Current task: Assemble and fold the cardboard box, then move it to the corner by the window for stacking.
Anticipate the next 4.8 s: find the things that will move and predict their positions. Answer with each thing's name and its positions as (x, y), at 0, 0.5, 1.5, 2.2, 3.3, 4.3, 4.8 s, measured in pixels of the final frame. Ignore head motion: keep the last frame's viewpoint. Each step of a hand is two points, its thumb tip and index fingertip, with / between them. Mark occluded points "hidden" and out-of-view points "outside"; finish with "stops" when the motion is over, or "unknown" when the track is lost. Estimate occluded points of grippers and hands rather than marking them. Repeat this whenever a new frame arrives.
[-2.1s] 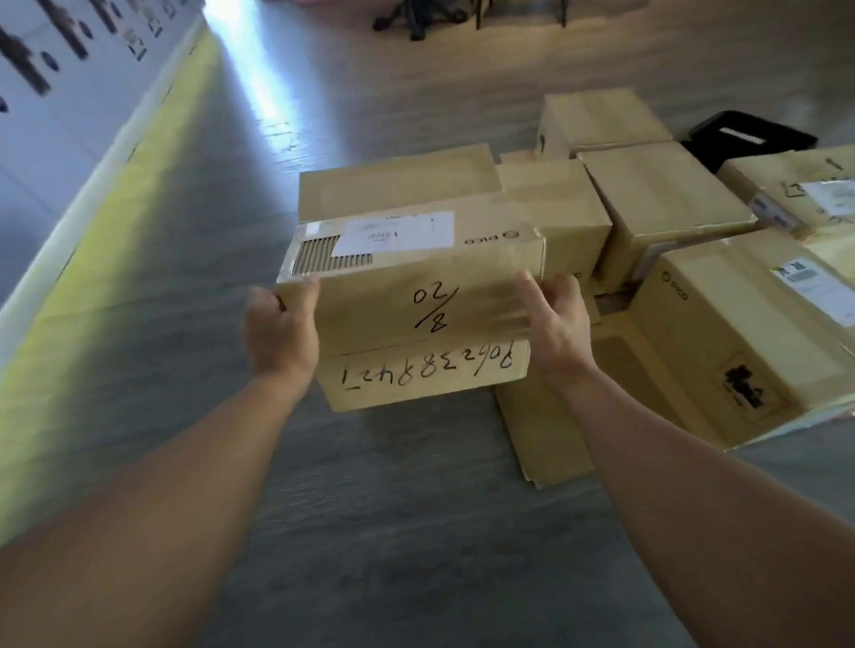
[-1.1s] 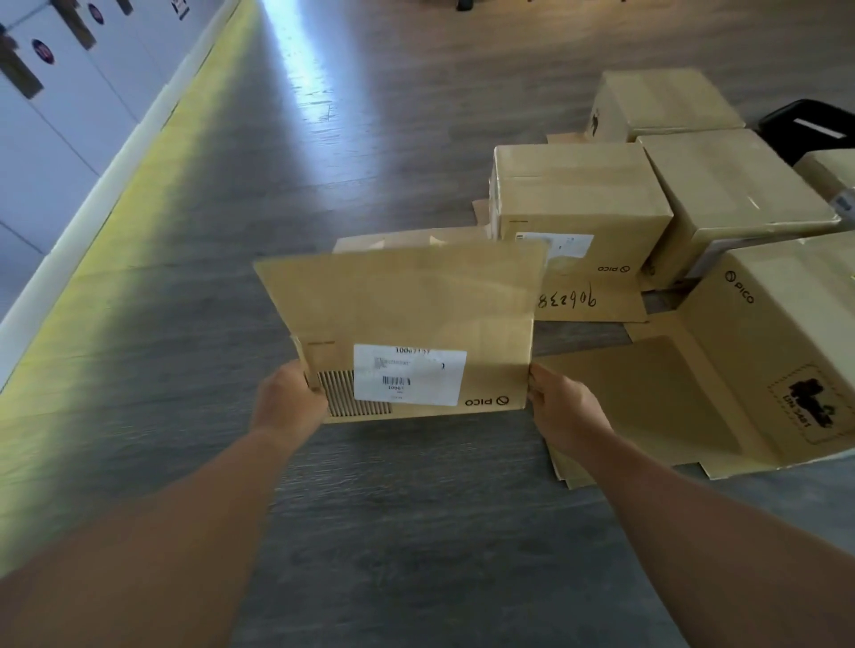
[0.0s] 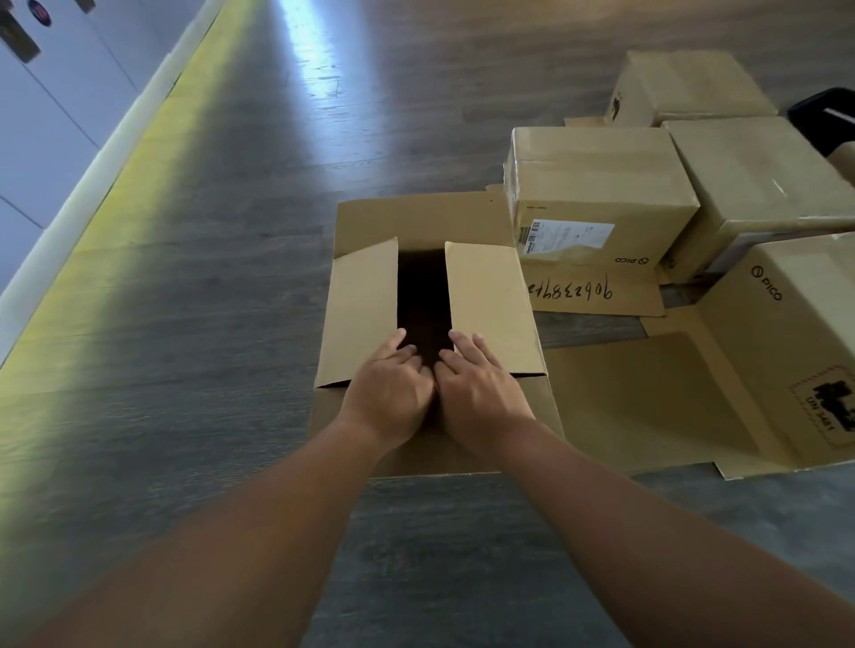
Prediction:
cardboard box with striped mark and white label: (427, 327) (418, 322) (399, 343) (403, 369) stops
flat cardboard sheet: (641, 404) (641, 404) (641, 404) (641, 404) (693, 392) (458, 274) (385, 316)
left hand: (425, 378)/(420, 372) (357, 361)/(317, 357) (351, 371)/(314, 369) (592, 437)/(606, 454) (619, 424)/(620, 419) (382, 336)/(377, 341) (319, 380)/(313, 376)
right hand: (441, 377)/(433, 354) (508, 341)/(510, 302) (482, 367)/(494, 341) (696, 420)/(709, 416) (749, 449)/(758, 431) (529, 310)/(544, 307) (459, 344)/(475, 355)

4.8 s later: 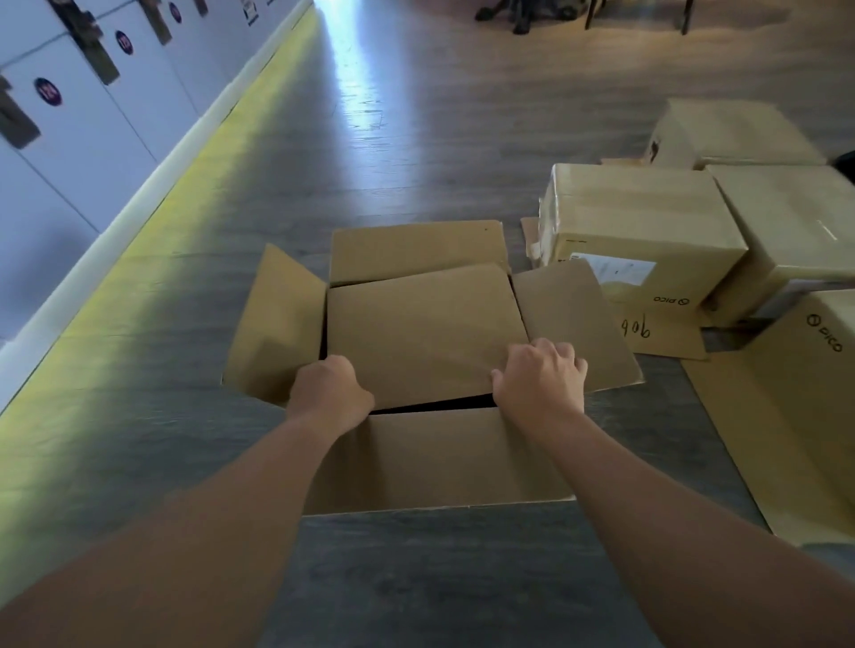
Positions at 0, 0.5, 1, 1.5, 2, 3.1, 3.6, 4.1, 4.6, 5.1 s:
cardboard box with striped mark and white label: (421, 421) (427, 367) (422, 363) (408, 357) (419, 358) (417, 347) (419, 348) (441, 375) (444, 367) (441, 366)
flat cardboard sheet: (425, 337) (421, 370) (421, 370) (421, 370) hidden hidden hidden hidden hidden hidden
left hand: (352, 397)/(347, 393) (330, 379)/(316, 373) (302, 366)/(242, 332) (339, 335)/(301, 298) (342, 377)/(350, 384) (293, 405)/(306, 411) (331, 382)/(326, 375) (354, 375)/(357, 385) (354, 374)/(354, 369) (353, 373)/(355, 366)
right hand: (497, 371)/(513, 384) (532, 368)/(553, 371) (564, 344)/(589, 323) (458, 359)/(471, 307) (492, 379)/(491, 366) (523, 380)/(519, 376) (518, 384)/(513, 364) (527, 358)/(529, 351) (495, 344)/(512, 293) (503, 328)/(537, 257)

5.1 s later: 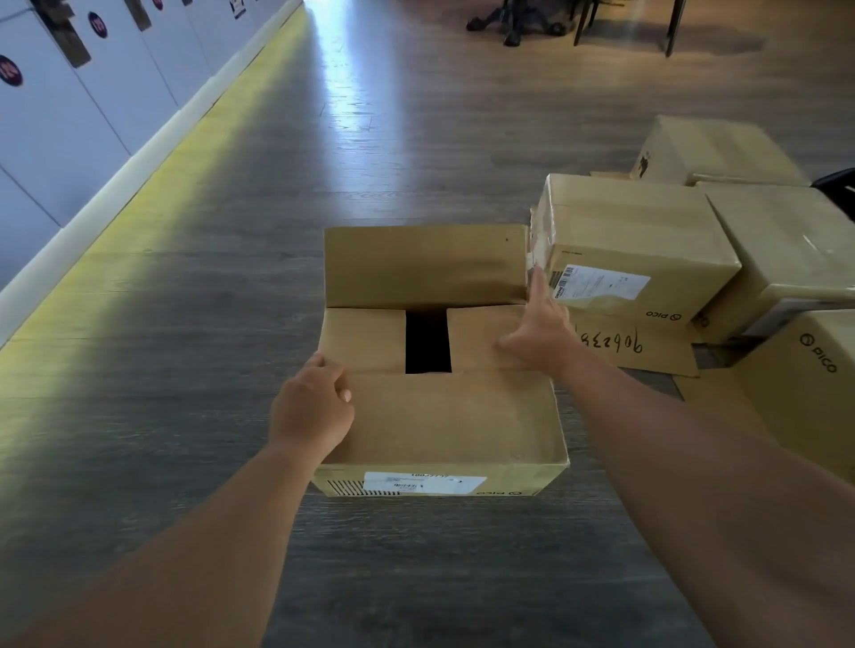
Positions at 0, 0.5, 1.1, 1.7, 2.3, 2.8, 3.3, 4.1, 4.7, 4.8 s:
cardboard box with striped mark and white label: (434, 381) (442, 409) (438, 408) (459, 274) hidden hidden outside outside outside outside
left hand: (339, 387)/(341, 379) (351, 393)/(310, 335) (352, 387)/(341, 359) (329, 241)/(326, 241) unknown
right hand: (499, 341)/(535, 268) (518, 384)/(536, 336) (519, 384)/(526, 370) (557, 234)/(569, 209) unknown

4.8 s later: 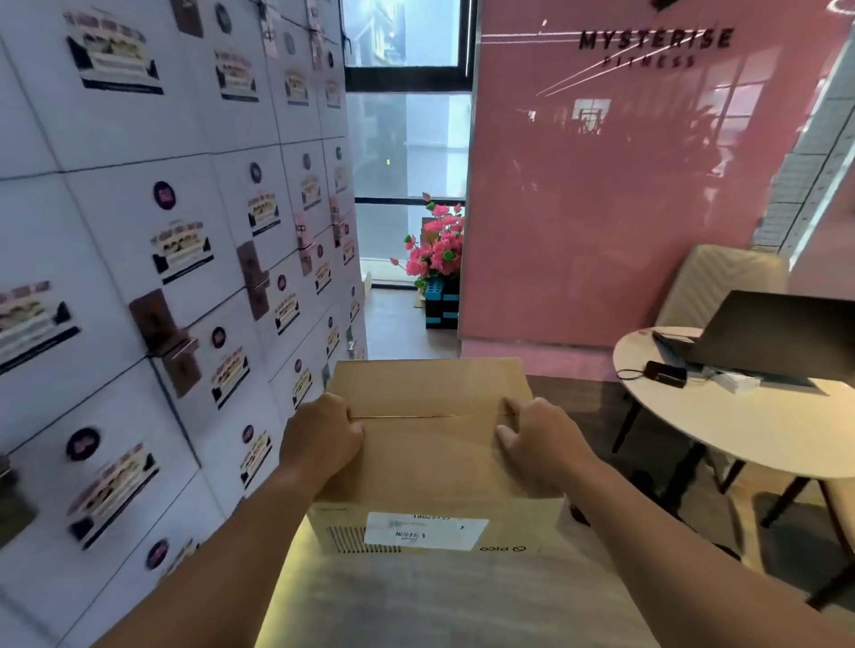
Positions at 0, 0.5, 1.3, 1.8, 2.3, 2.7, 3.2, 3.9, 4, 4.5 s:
cardboard box with striped mark and white label: (432, 452) (450, 306) (418, 224) (408, 209) (390, 207) (382, 202) (377, 211) (385, 258) (385, 264) (384, 277)
left hand: (355, 419)/(350, 436) (405, 296)/(403, 301) (393, 222)/(391, 226) (386, 210)/(384, 213) (371, 208)/(371, 209) (364, 203)/(364, 205) (362, 212)/(361, 212) (372, 258)/(371, 259) (373, 264)/(371, 265) (371, 276)/(369, 277)
right hand: (498, 423)/(502, 410) (483, 300)/(487, 302) (439, 223)/(441, 223) (425, 210)/(425, 210) (404, 207)/(405, 207) (394, 204)/(396, 204) (390, 213)/(390, 213) (395, 258)/(398, 257) (396, 263)/(398, 262) (394, 278)/(399, 276)

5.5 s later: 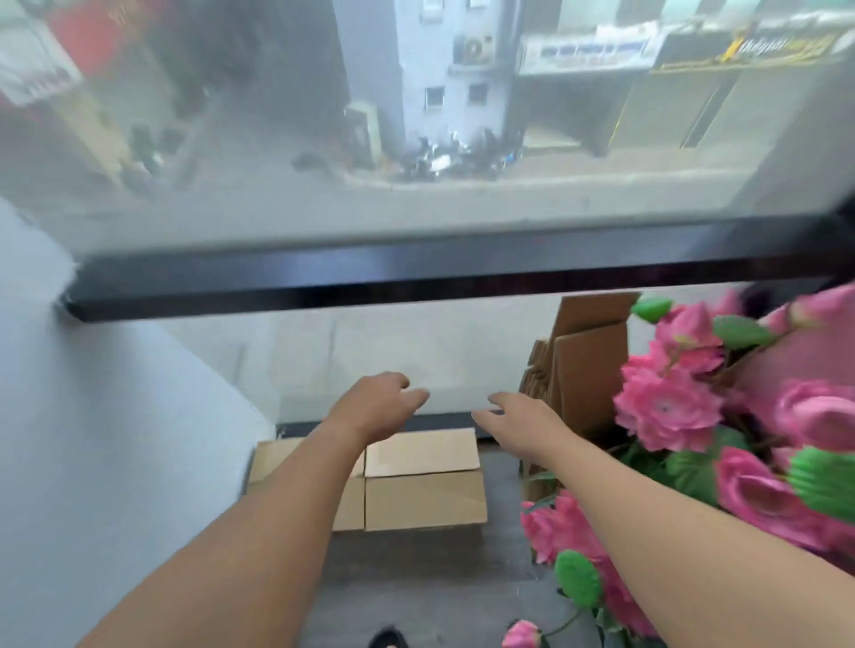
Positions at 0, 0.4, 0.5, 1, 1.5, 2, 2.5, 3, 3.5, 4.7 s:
left hand: (425, 388)/(411, 389) (561, 381)/(529, 392) (620, 408)/(574, 411) outside unknown
right hand: (478, 408)/(495, 394) (648, 424)/(663, 408) (722, 467)/(739, 455) unknown

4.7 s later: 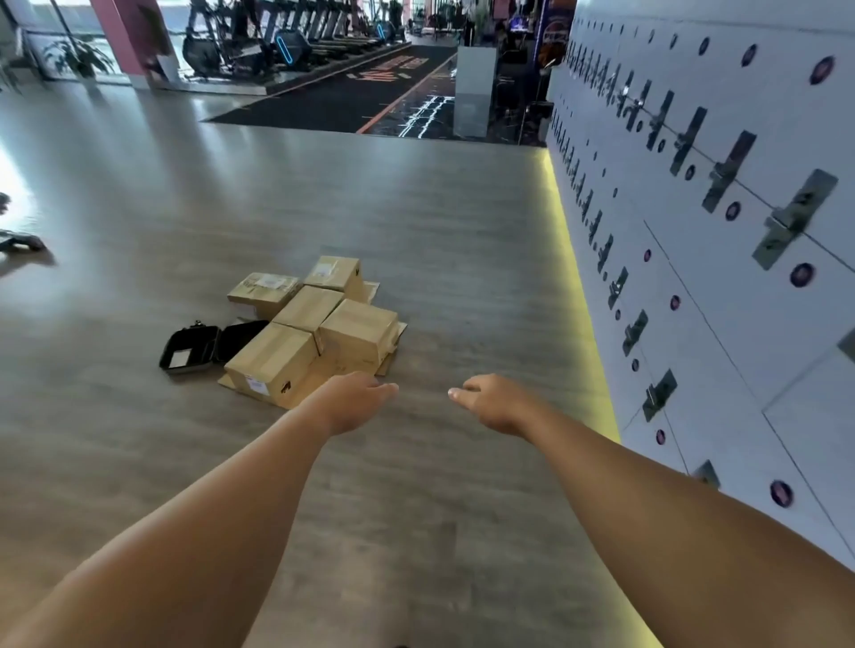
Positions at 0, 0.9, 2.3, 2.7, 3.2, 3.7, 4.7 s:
taped cardboard box with shipping labels and handwritten number: (358, 335) (358, 335) (358, 335) (362, 333) (363, 342) (370, 356) (360, 369)
left hand: (394, 383)/(380, 398) (406, 218)/(398, 233) (363, 270)/(365, 284) (360, 323)/(358, 332) (361, 330)/(354, 342) (358, 335)/(365, 364) (388, 366)/(386, 371)
right hand: (446, 393)/(462, 400) (431, 218)/(437, 225) (363, 257)/(358, 262) (357, 303)/(347, 298) (362, 313)/(352, 309) (371, 324)/(349, 315) (383, 334)/(370, 327)

